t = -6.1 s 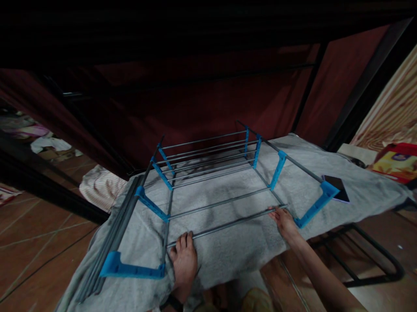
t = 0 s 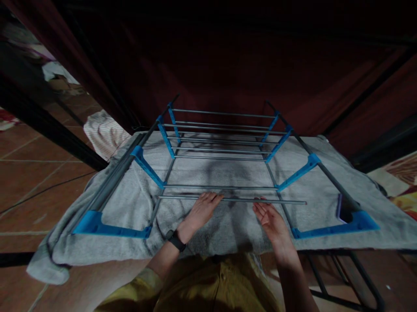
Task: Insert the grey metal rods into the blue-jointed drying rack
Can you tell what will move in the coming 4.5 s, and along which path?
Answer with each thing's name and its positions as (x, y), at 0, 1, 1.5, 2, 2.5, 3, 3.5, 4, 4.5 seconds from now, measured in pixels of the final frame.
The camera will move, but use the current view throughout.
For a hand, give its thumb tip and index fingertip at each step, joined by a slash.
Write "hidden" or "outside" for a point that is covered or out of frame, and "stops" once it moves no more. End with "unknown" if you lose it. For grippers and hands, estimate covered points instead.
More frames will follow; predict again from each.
grey metal rod: (232, 199) (224, 204) (223, 202) (223, 197) (221, 197) (226, 196) (238, 190) (245, 186) (255, 185)
left hand: (209, 206)/(224, 198) (208, 208)/(217, 202) (205, 207)/(212, 199) (207, 202)/(209, 198) (202, 204)/(205, 200) (201, 205)/(202, 202) (198, 205)/(197, 201) (204, 204)/(204, 201) (198, 207)/(197, 205)
right hand: (263, 206)/(265, 203) (262, 206)/(264, 207) (262, 205)/(263, 205) (264, 198)/(265, 202) (269, 194)/(270, 196) (282, 187)/(282, 187) (305, 170)/(302, 169) (287, 171)/(286, 168) (304, 166)/(304, 167)

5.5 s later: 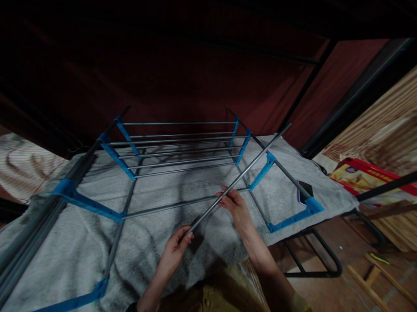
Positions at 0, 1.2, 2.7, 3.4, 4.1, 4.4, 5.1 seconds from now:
grey metal rod: (231, 186) (222, 175) (174, 202) (191, 206) (193, 213) (193, 214) (197, 219)
left hand: (193, 233)/(193, 231) (212, 244)/(210, 237) (189, 205)/(186, 202) (194, 208)/(190, 204) (181, 216)/(178, 220) (157, 221)/(160, 219) (144, 227)/(142, 231)
right hand: (223, 196)/(223, 190) (210, 218)/(209, 206) (230, 220)/(225, 215) (252, 206)/(255, 204) (252, 202)/(256, 206) (253, 202)/(256, 207) (251, 207)/(253, 205)

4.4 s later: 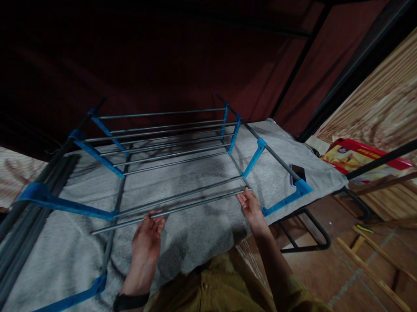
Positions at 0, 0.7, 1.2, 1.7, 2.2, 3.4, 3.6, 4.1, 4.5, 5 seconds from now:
grey metal rod: (186, 206) (192, 210) (194, 208) (194, 208) (196, 206) (193, 203) (189, 203) (187, 202) stops
left hand: (150, 216)/(153, 214) (137, 223)/(136, 227) (128, 226)/(129, 225) (126, 224)/(125, 232) (132, 222)/(129, 230) (148, 214)/(143, 218) (150, 213)/(144, 217) (152, 214)/(145, 219) (156, 216)/(149, 221) (152, 217)/(149, 218)

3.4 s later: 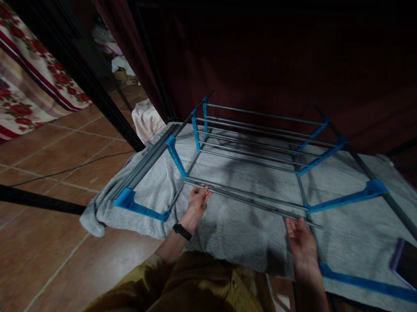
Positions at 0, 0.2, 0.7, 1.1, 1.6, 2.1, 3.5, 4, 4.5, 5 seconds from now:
grey metal rod: (244, 201) (241, 199) (240, 197) (238, 196) (239, 195) (240, 194) (242, 197) (242, 196) (240, 195) (232, 185)
left hand: (209, 187)/(204, 188) (210, 187)/(205, 188) (210, 190)/(206, 190) (213, 192)/(207, 193) (209, 191)/(208, 191) (195, 187)/(198, 187) (194, 174)/(193, 176) (198, 174)/(196, 176) (203, 176)/(202, 177) (228, 180)/(226, 178)
right hand: (298, 220)/(300, 221) (295, 218)/(298, 218) (297, 212)/(299, 219) (295, 208)/(297, 215) (299, 205)/(301, 209) (302, 203)/(303, 209) (303, 223)/(307, 222) (304, 221)/(305, 222) unknown

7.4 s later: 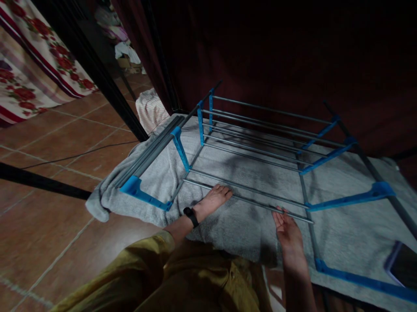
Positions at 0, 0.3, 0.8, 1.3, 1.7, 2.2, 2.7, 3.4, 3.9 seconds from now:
left hand: (225, 196)/(234, 198) (225, 197)/(232, 196) (219, 196)/(228, 193) (216, 194)/(221, 191) (219, 193)/(219, 192) (221, 195)/(221, 193) (216, 192)/(220, 192) (218, 193)/(220, 192) (211, 188)/(212, 185)
right hand: (283, 214)/(286, 214) (285, 213)/(285, 213) (283, 213)/(285, 213) (289, 209)/(289, 214) (291, 206)/(291, 214) (296, 206)/(292, 212) (294, 206)/(292, 210) (295, 206)/(292, 210) (309, 205)/(309, 208)

